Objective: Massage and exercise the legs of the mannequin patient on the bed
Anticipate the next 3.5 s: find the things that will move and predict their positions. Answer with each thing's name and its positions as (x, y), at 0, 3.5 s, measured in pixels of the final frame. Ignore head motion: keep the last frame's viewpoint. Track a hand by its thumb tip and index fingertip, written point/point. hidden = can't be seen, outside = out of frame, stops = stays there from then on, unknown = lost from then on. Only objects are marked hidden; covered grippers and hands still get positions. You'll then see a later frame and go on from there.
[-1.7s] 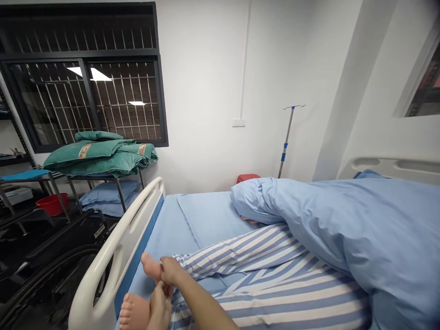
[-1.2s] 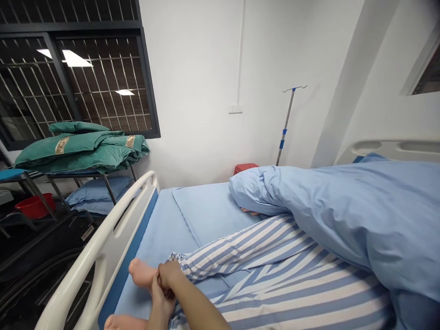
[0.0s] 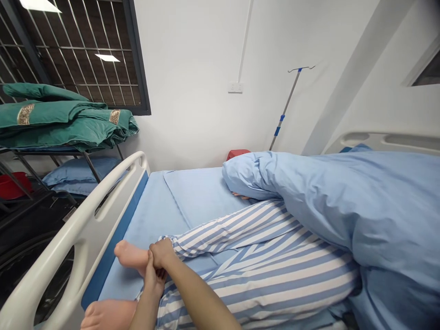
mannequin's right leg in striped pajamas: (217, 235) (264, 201)
left hand: (153, 251)/(161, 257) (204, 153)/(189, 162)
right hand: (151, 261)/(153, 253) (186, 173)/(186, 160)

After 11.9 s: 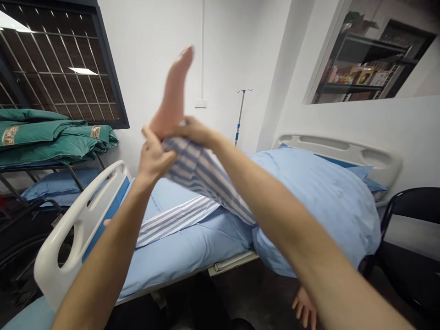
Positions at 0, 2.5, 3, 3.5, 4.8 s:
mannequin's left leg in striped pajamas: (203, 176) hidden (186, 245) (185, 244) (193, 242)
left hand: (170, 150)/(155, 126) (121, 267)/(116, 258) (125, 270)/(123, 265) (127, 268)/(124, 263) (120, 282)/(113, 289)

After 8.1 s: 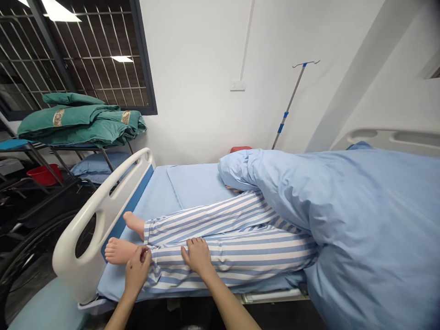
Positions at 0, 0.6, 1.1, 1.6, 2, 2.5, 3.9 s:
mannequin's right leg in striped pajamas: (205, 218) (204, 218) (206, 201) (230, 171) (225, 175) (210, 204) (212, 204)
left hand: (149, 251)/(148, 251) (158, 230)/(161, 222) (156, 205)/(158, 200) (200, 211)/(197, 205) (183, 207)/(182, 200) (154, 214)/(158, 206) (154, 216)/(158, 208)
right hand: (184, 247)/(188, 246) (196, 230)/(196, 234) (204, 211)/(204, 211) (235, 176)/(234, 173) (230, 179)/(229, 177) (211, 207)/(210, 207) (214, 205)/(212, 205)

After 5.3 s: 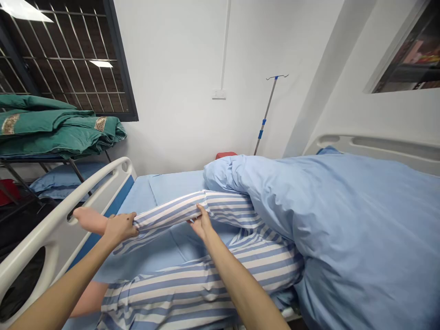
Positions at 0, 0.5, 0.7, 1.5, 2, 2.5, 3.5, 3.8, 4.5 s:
mannequin's right leg in striped pajamas: (192, 205) (181, 221) (179, 221) (179, 223) (177, 242) stops
mannequin's left leg in striped pajamas: (199, 288) (199, 288) (199, 288) (199, 288) (199, 288) (189, 283) (205, 248) (204, 251) (188, 274)
left hand: (133, 230)/(134, 221) (131, 244)/(133, 236) (133, 242)/(135, 234) (126, 244)/(131, 234) (139, 280)/(149, 255) (117, 305)/(134, 283) (163, 292)/(166, 273) (161, 295)/(167, 279) (99, 316)/(123, 276)
right hand: (196, 205)/(195, 206) (184, 218)/(187, 219) (183, 218)/(186, 219) (184, 226)/(187, 230) (199, 247)/(200, 243) outside (262, 306)/(255, 291) (255, 311)/(250, 295) (225, 311)/(220, 305)

